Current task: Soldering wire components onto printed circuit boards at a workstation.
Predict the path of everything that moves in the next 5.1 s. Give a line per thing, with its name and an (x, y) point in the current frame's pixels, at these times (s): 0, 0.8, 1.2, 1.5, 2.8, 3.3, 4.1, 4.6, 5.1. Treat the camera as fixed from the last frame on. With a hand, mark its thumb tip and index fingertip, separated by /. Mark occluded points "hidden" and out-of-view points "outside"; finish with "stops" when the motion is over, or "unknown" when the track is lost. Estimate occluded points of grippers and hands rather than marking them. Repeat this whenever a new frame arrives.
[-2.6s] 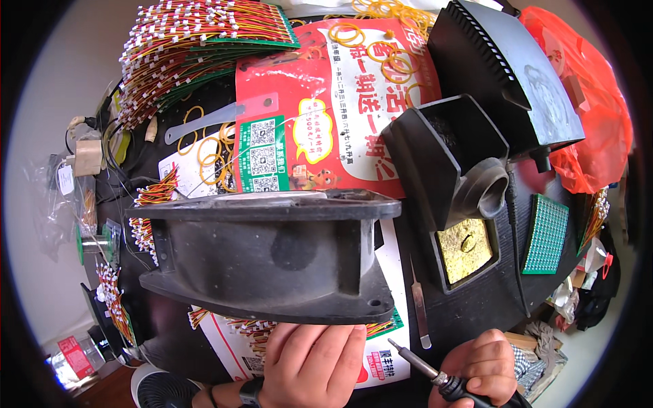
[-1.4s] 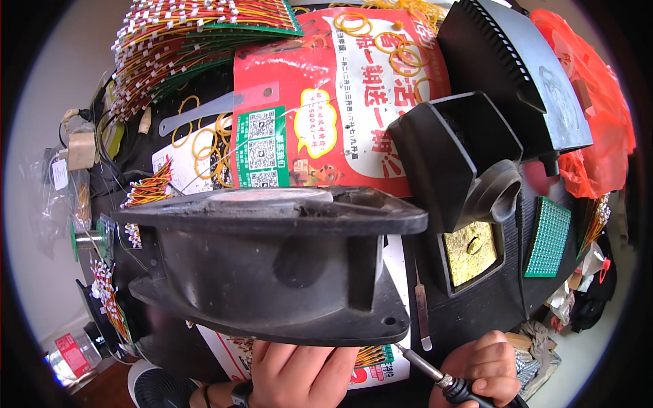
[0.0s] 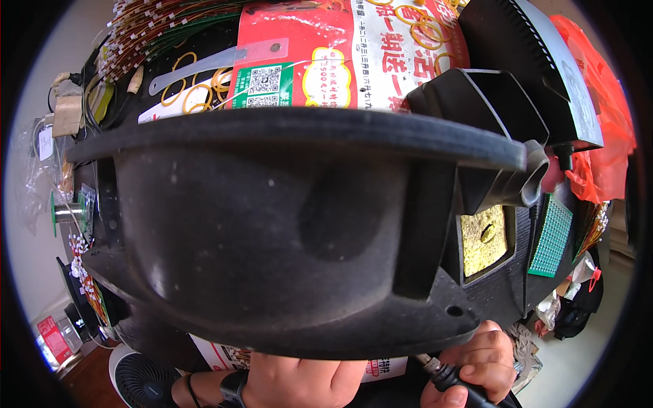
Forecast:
black-handled soldering iron: (444, 376) (445, 377) (446, 385) (446, 382) (456, 382) (461, 382) (454, 369) stops
green circuit board with red and yellow wires: hidden hidden hidden (241, 356) (368, 347) (369, 345) hidden hidden hidden
left hand: (357, 331)/(357, 320) (360, 333)/(360, 320) (361, 334)/(361, 321) (361, 334)/(360, 322) (346, 323)/(353, 312) (353, 334)/(356, 319) (362, 330)/(369, 317) (360, 329)/(366, 315) (366, 329)/(369, 316)
right hand: (450, 391)/(469, 370) (448, 392)/(469, 371) (452, 404)/(467, 381) (451, 400)/(469, 379) (460, 402)/(480, 376) (472, 400)/(489, 374) (462, 379)/(478, 358) stops

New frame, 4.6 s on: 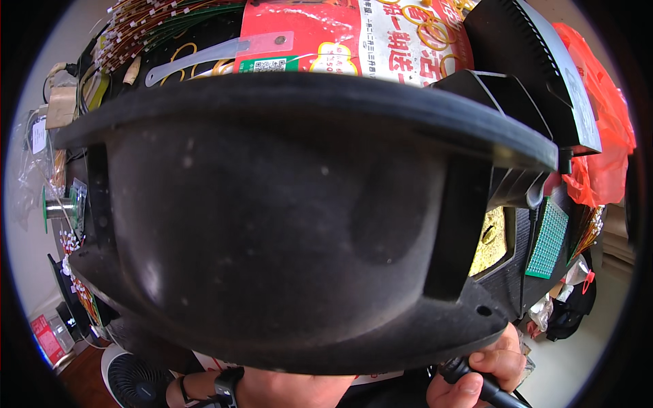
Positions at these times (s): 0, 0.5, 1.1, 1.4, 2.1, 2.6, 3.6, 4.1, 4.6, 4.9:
left hand: (359, 330)/(366, 316) (365, 330)/(369, 317) (363, 332)/(367, 317) (361, 328)/(363, 316) (353, 332)/(354, 321) (357, 335)/(359, 322) (373, 322)/(369, 323) (381, 323)/(372, 329) (372, 322)/(364, 328) (374, 326)/(367, 332)
right hand: (468, 376)/(480, 356) (467, 378)/(480, 358) (475, 386)/(487, 360) (473, 385)/(486, 361) (473, 382)/(487, 362) (472, 380)/(485, 360) (463, 375)/(480, 357) (423, 386)/(460, 363) (430, 385)/(462, 362) (471, 383)/(483, 362)

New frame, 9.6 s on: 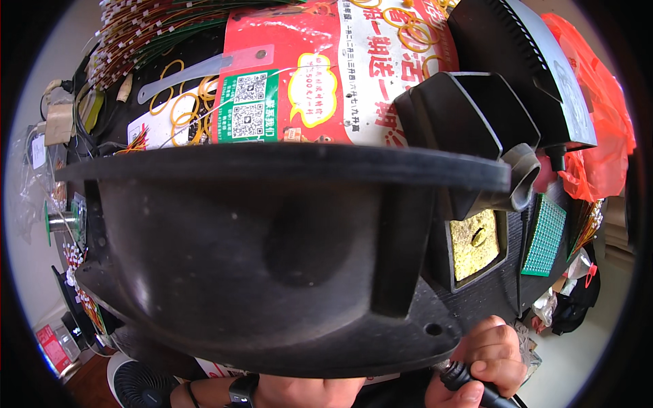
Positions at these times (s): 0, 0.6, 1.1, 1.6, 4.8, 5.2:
left hand: (367, 324)/(363, 327) (368, 323)/(369, 323) (353, 322)/(358, 323) (362, 328)/(359, 328) unknown

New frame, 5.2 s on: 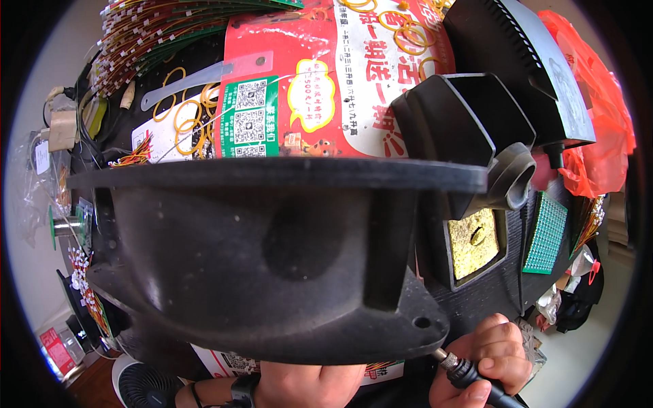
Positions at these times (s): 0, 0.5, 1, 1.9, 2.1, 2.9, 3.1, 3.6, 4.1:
black-handled soldering iron: (462, 372) (461, 377) (462, 379) (459, 375) (462, 372) (499, 380) (483, 371) (469, 376) (470, 373)
green circuit board with red and yellow wires: (372, 368) (357, 351) (317, 348) (332, 342) (334, 331) stops
left hand: (367, 326)/(368, 322) (342, 335)/(340, 324) (359, 356)/(340, 343) (348, 381)/(332, 338) (336, 369)/(328, 329) (336, 370)/(317, 328) (337, 371)/(319, 336) (337, 367)/(339, 343) (334, 372)/(337, 349)
right hand: (476, 390)/(488, 362) (473, 400)/(490, 369) (477, 398)/(495, 368) (465, 393)/(485, 366) (464, 395)/(482, 365) outside (410, 379)/(438, 399) (385, 360)/(426, 393) (383, 369)/(428, 396)

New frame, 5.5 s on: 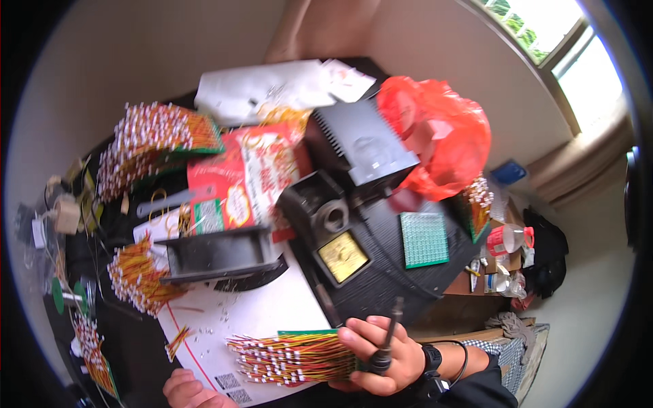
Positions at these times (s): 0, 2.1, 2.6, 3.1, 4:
black-handled soldering iron: (382, 357) (512, 269) (387, 388) (357, 356) (359, 350)
green circuit board with red and yellow wires: (304, 357) (481, 208) stops
green circuit board with red and yellow wires: (95, 357) (95, 355) (205, 360) (240, 399) (255, 388)
left hand: outside/(212, 396) (111, 394)/(93, 377) outside/(190, 404) outside/(265, 398) (286, 407)/(250, 391)
right hand: (335, 380)/(357, 371) (497, 259)/(534, 240) outside/(350, 406) (321, 388)/(324, 379) (321, 384)/(336, 373)

